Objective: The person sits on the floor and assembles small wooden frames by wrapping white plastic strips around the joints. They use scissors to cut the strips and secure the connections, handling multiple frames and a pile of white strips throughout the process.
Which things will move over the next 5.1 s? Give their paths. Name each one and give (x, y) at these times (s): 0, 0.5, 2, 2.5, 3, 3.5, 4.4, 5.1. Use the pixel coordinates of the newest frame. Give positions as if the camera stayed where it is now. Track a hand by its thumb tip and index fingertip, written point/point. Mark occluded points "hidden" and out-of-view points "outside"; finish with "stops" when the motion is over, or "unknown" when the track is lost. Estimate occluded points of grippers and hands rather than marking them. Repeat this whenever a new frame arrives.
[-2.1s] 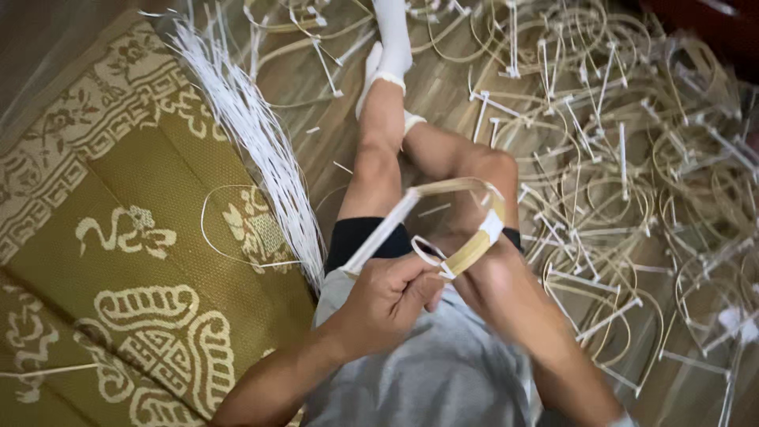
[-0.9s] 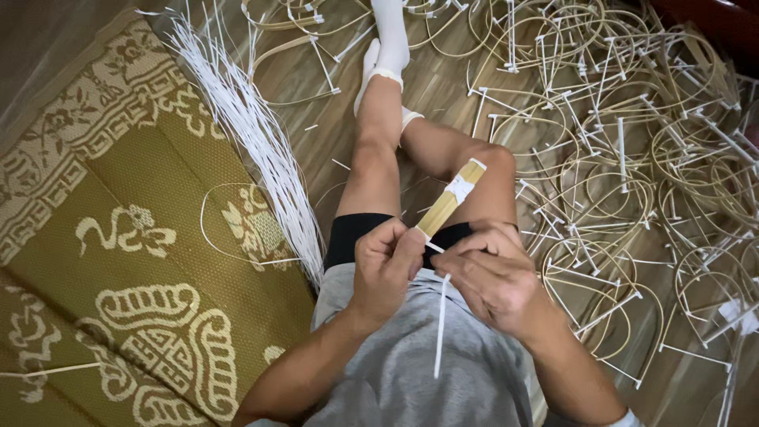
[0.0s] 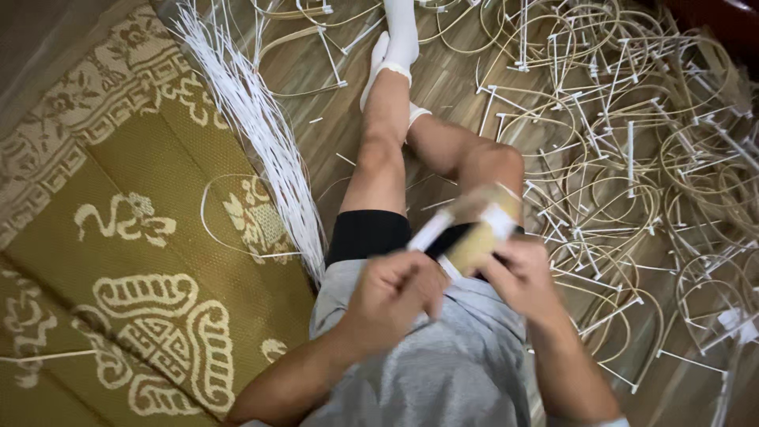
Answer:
curved wooden frame with white bindings: (477, 241) (502, 247) (453, 202) (408, 175) (461, 211) (522, 274) (481, 217) (418, 213)
white plastic strip: (434, 240) (439, 245) (457, 253) (477, 256) (447, 264) (446, 260) (505, 324) (438, 286)
left hand: (451, 279)/(449, 289) (454, 277)/(459, 288) (429, 252)/(421, 255) (388, 210)/(385, 237) (438, 253)/(421, 266) (471, 297)/(466, 317) (443, 262)/(452, 262) (381, 242)/(388, 264)
right hand: (461, 246)/(455, 242) (437, 252)/(437, 221) (481, 273)/(481, 267) (537, 290)/(542, 244) (457, 276)/(453, 262) (444, 262)/(434, 229) (479, 303)/(470, 283) (437, 281)/(421, 270)

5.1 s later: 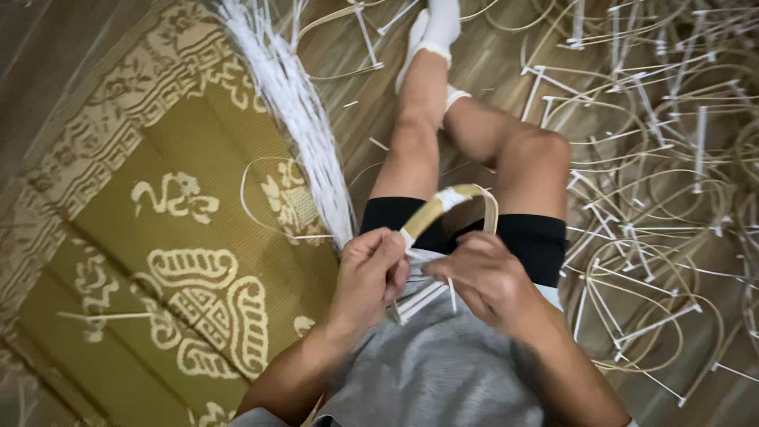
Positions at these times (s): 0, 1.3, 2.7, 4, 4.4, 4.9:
curved wooden frame with white bindings: (435, 208) (430, 278) (386, 279) (372, 286) (370, 283) (361, 277)
white plastic strip: (449, 285) (495, 279) (482, 292) (436, 252) stops
left hand: (395, 235)/(400, 258) (446, 256)/(436, 203) (434, 268)/(447, 249) (436, 277)/(439, 266) (422, 274)/(426, 259) (430, 272)/(430, 247)
right hand: (449, 280)/(433, 267) (454, 240)/(443, 229) (445, 246)/(436, 240) stops

